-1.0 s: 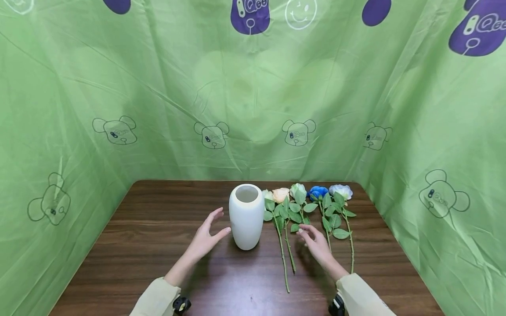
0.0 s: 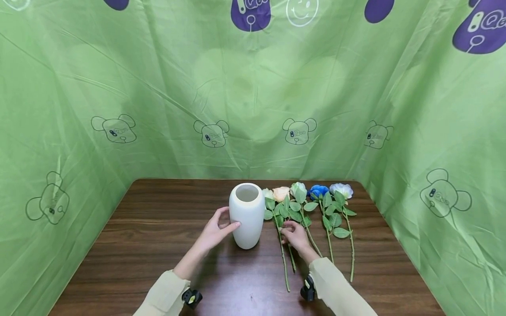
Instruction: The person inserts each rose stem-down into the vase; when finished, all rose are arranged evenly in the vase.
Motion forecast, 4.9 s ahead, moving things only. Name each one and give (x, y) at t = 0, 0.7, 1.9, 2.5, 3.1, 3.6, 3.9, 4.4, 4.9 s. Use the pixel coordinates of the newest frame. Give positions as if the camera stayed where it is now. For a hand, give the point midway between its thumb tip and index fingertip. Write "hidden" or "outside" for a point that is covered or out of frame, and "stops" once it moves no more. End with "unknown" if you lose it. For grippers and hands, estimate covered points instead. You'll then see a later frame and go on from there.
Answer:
cream white rose: (267, 193) (268, 193) (288, 168) (316, 139) (347, 98) (352, 83) (307, 92) (232, 126) (226, 150)
right hand: (280, 228) (277, 228) (292, 210) (307, 186) (323, 155) (313, 140) (287, 150) (253, 174) (248, 190)

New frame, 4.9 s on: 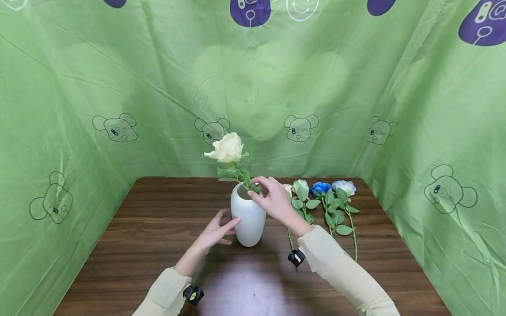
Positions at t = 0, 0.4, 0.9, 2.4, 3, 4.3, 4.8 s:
cream white rose: (227, 148) (229, 165) stops
peach rose: (288, 190) (288, 190) (288, 190) (282, 192) (276, 193) (291, 180) (292, 166)
right hand: (249, 189) (252, 189) (278, 186) (287, 230) (287, 229) (289, 218) (289, 210)

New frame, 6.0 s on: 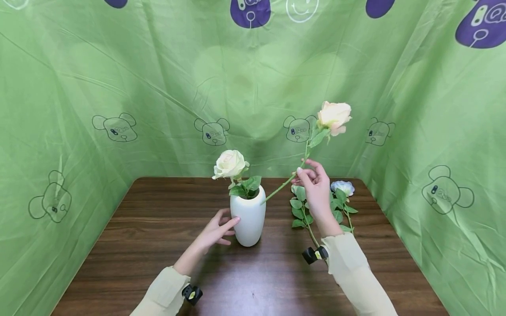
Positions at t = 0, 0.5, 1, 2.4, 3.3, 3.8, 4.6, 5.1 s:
peach rose: (334, 117) (316, 105) (263, 128) (260, 166) stops
pale green rose: (297, 189) (297, 189) (297, 189) (297, 189) (297, 189) (299, 188) (297, 180) (292, 167)
right hand: (300, 166) (281, 161) (255, 184) (270, 189) (311, 211) (307, 223) (304, 217) (300, 209)

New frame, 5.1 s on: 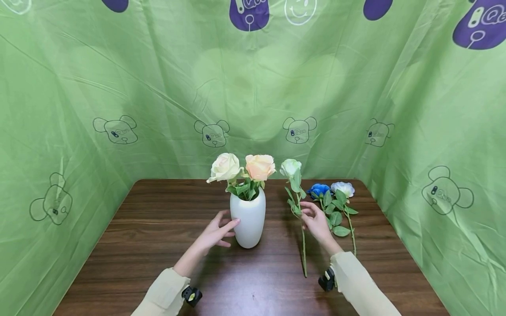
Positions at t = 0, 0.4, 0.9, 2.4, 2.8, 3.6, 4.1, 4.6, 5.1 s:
pale green rose: (291, 169) (291, 157) (304, 133) (333, 81) (272, 100) (237, 137) (234, 139) (226, 141) (232, 142)
right hand: (300, 211) (298, 202) (301, 189) (293, 152) (263, 171) (252, 190) (249, 161) (237, 164) (245, 167)

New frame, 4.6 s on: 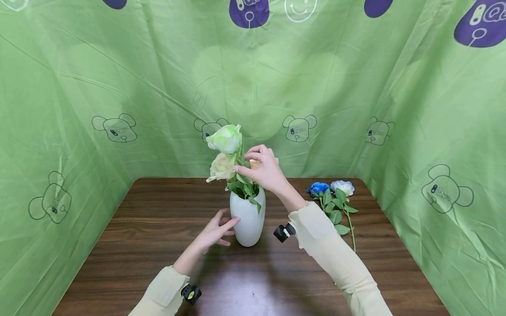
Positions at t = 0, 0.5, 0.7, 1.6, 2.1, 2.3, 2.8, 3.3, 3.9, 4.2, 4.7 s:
pale green rose: (226, 140) (232, 141) (236, 148) (243, 157) stops
right hand: (237, 163) (245, 166) (246, 172) (249, 182) (253, 179) (264, 171) (295, 177) (310, 196) (328, 214) (328, 224) (325, 224)

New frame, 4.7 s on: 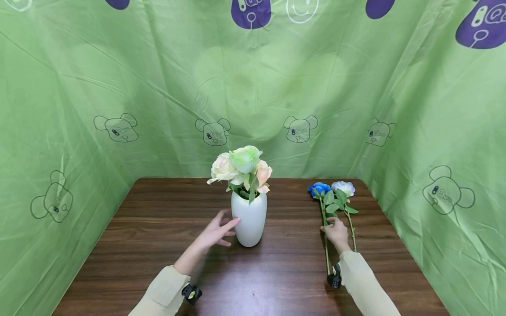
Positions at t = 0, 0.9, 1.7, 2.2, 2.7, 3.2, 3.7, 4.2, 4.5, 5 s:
blue rose: (319, 189) (307, 151) (354, 111) (383, 116) (382, 103) (259, 116) (215, 154) (206, 160) (208, 160) (216, 156)
right hand: (326, 225) (312, 201) (314, 170) (317, 158) (300, 157) (252, 176) (241, 193) (236, 175) (225, 175) (229, 173)

